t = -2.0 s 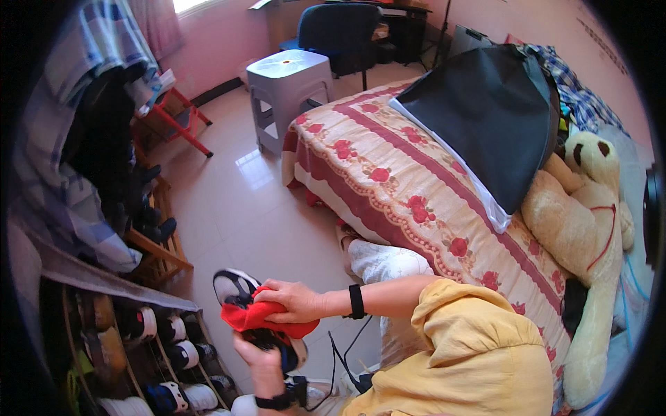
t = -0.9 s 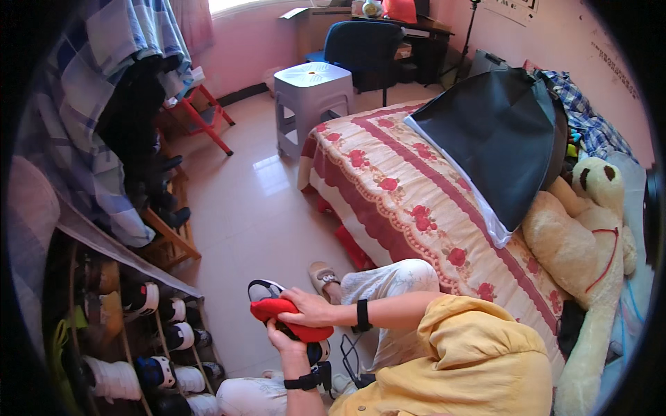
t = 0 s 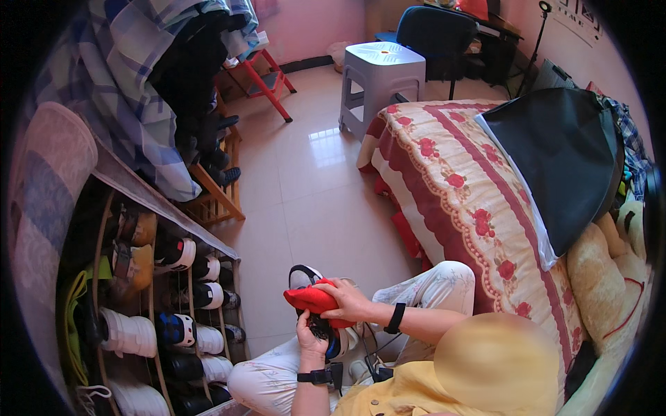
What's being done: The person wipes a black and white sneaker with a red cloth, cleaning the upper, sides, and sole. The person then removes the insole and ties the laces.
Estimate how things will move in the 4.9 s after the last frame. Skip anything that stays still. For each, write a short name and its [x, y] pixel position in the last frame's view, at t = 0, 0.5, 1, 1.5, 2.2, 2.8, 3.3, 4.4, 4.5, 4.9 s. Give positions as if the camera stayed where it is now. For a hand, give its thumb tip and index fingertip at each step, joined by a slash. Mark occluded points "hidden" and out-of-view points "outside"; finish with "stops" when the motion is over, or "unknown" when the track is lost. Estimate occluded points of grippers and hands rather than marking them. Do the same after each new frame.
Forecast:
black and white sneaker: [322, 312] [328, 304] [318, 306] [324, 311] [298, 293] [303, 294] [279, 288] [269, 270] [273, 270] [290, 272]
red cloth: [317, 301] [326, 291] [326, 317] [325, 302] [295, 251] [313, 299] [278, 267] [270, 291] [271, 289] [290, 248]
left hand: [306, 309]/[314, 299] [321, 300]/[324, 289] [293, 304]/[309, 295] [305, 306]/[317, 294] [287, 300]/[294, 292] [290, 300]/[298, 289] [251, 286]/[263, 265] [238, 281]/[253, 270] [244, 281]/[260, 267] [289, 268]/[296, 258]
right hand: [322, 316]/[316, 286] [325, 294]/[331, 262] [327, 323]/[320, 302] [330, 315]/[325, 292] [293, 268]/[293, 226] [321, 309]/[309, 271] [287, 298]/[275, 225] [301, 301]/[278, 283] [300, 288]/[277, 268] [299, 256]/[290, 232]

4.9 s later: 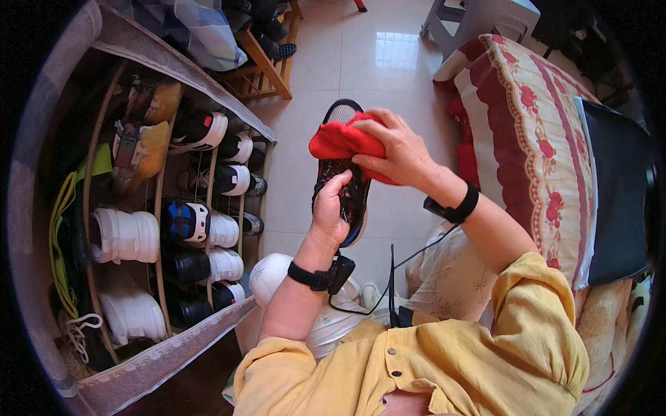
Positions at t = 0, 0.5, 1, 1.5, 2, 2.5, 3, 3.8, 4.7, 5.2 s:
black and white sneaker: [341, 174] [353, 167] [341, 169] [342, 178] [330, 177] [328, 180] [314, 179] [324, 166] [334, 181] [324, 171]
red cloth: [351, 146] [371, 127] [368, 125] [365, 186] [377, 161] [379, 159] [376, 160] [406, 152] [385, 189] [394, 197]
left hand: [341, 169]/[352, 159] [347, 171]/[359, 165] [344, 170]/[353, 164] [317, 167]/[346, 164] [319, 162]/[344, 154] [327, 164]/[340, 163] [355, 178]/[353, 164] [361, 182]/[359, 165] [365, 183]/[356, 200] [344, 180]/[335, 184]
right hand: [360, 158]/[357, 126] [385, 135]/[376, 109] [377, 129]/[377, 105] [344, 183]/[349, 166] [369, 156]/[363, 135] [366, 144]/[365, 116] [368, 147]/[366, 131] [385, 135]/[384, 119] [362, 172]/[358, 159] [373, 181]/[367, 166]

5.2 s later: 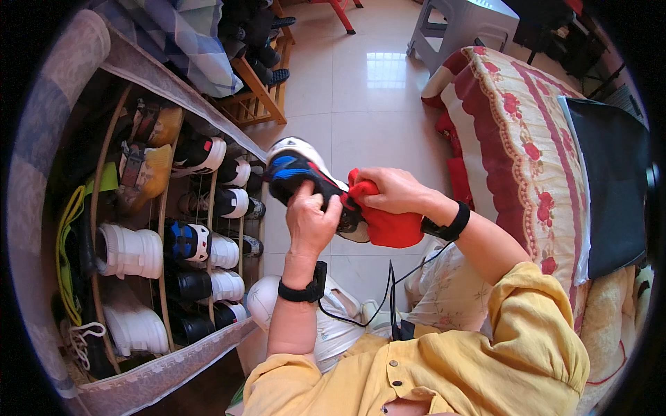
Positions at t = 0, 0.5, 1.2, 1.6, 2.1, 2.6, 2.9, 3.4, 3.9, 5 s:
black and white sneaker: [318, 190] [350, 214] [352, 205] [342, 185] [346, 185] [319, 166] [316, 175] [305, 139] [334, 163] [317, 164]
red cloth: [386, 212] [387, 218] [396, 220] [392, 208] [347, 174] [343, 162] [342, 180] [371, 193] [376, 176] [344, 167]
left hand: [337, 198]/[329, 203] [367, 224]/[358, 224] [373, 211]/[361, 194] [322, 165]/[340, 156] [321, 165]/[338, 153] [286, 164]/[304, 147] [291, 170]/[305, 159] [356, 189]/[352, 186] [372, 208]/[368, 200] [296, 153]/[311, 143]
right hand: [365, 198]/[359, 184] [342, 200]/[366, 185] [368, 187]/[376, 183] [355, 186]/[367, 178] [346, 183]/[340, 155] [343, 170]/[343, 138] [337, 185]/[331, 163] [356, 186]/[350, 163] [351, 154]/[351, 139] [342, 168]/[349, 142]

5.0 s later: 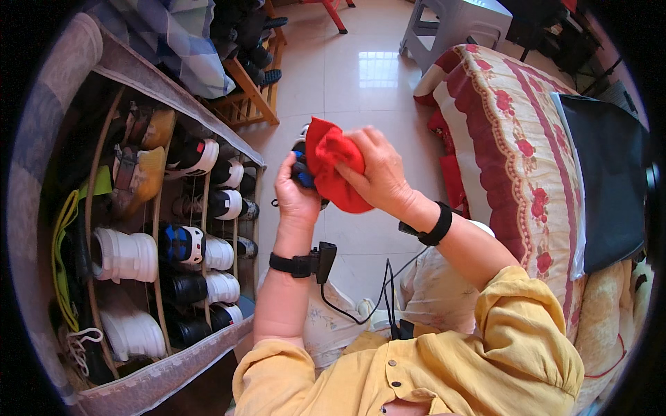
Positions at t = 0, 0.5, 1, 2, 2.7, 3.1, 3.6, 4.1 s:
black and white sneaker: [310, 164] [303, 165] [315, 164] [277, 142] [301, 156] [320, 161] [321, 168] [326, 172]
red cloth: [337, 166] [329, 182] [336, 166] [358, 174] [344, 142] [371, 115] [366, 122] [347, 134]
left hand: [289, 153]/[303, 143] [277, 159]/[291, 149] [301, 152]/[319, 141] [204, 168]/[224, 142] [317, 157]/[316, 143] [309, 154]/[316, 144] [304, 155]/[318, 146] [316, 153]/[331, 144]
right hand: [335, 167]/[341, 141] [327, 192]/[329, 170] [331, 162]/[335, 134] [355, 163]/[351, 151] [345, 143]/[350, 112] [379, 103]/[384, 83] [370, 101]/[371, 86] [342, 154]/[349, 96]

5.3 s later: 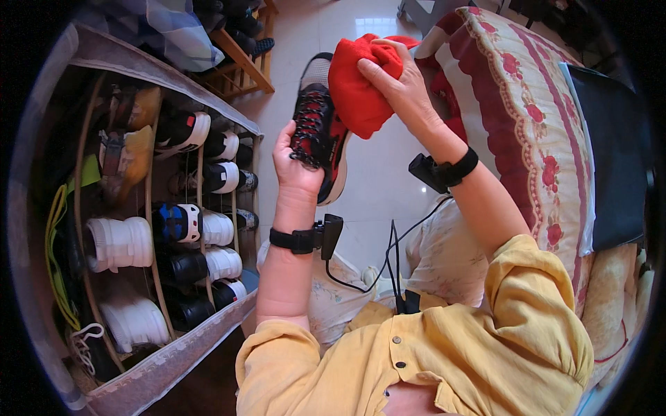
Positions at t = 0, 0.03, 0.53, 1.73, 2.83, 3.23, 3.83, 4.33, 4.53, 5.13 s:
black and white sneaker: [319, 125] [323, 125] [306, 124] [327, 118] [318, 131] [307, 120] [321, 111] [312, 105] [302, 106] [287, 108]
red cloth: [365, 82] [365, 83] [342, 148] [342, 152] [376, 75] [352, 183] [361, 136] [367, 146] [361, 148] [356, 160]
left hand: [289, 122]/[311, 106] [292, 122]/[314, 107] [280, 124]/[299, 111] [302, 121]/[323, 111] [285, 125]/[302, 112] [279, 127]/[292, 112] [296, 118]/[313, 106] [296, 115]/[301, 109] [283, 116]/[290, 108] [302, 108]/[309, 108]
right hand: [362, 68]/[374, 49] [356, 70]/[371, 50] [329, 136]/[329, 125] [332, 149]/[338, 144] [378, 58]/[384, 52] [337, 188]/[332, 170] [343, 105]/[351, 96] [338, 110]/[341, 99] [335, 128]/[338, 114] [332, 134]/[344, 111]

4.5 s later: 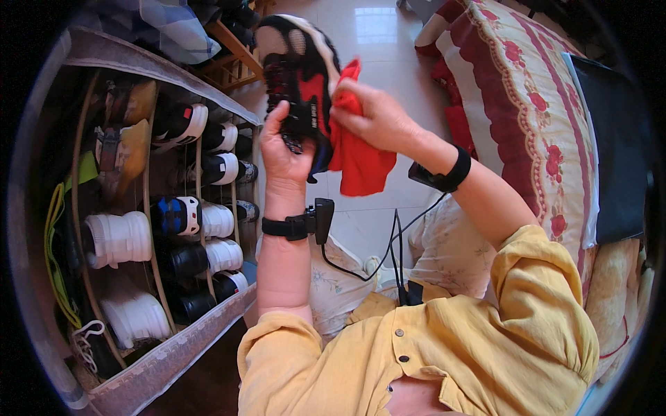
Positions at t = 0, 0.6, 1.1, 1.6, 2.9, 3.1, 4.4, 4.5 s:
black and white sneaker: [300, 94] [284, 97] [312, 122] [324, 128] [302, 105] [310, 109] [285, 101] [288, 103]
red cloth: [360, 135] [356, 147] [345, 57] [348, 105] [327, 112] [334, 103] [342, 126] [339, 121]
left hand: [280, 105]/[287, 96] [299, 96]/[307, 96] [314, 101]/[319, 102] [332, 103]/[342, 104] [260, 99]/[288, 85] [288, 100]/[306, 90] [262, 101]/[267, 89] [269, 99]/[273, 87]
right hand: [333, 115]/[337, 101] [330, 122]/[342, 98] [360, 61]/[363, 34] [341, 113]/[339, 81] [324, 144]/[326, 101] [326, 129]/[332, 84] [333, 134]/[339, 104] [327, 128]/[335, 96]

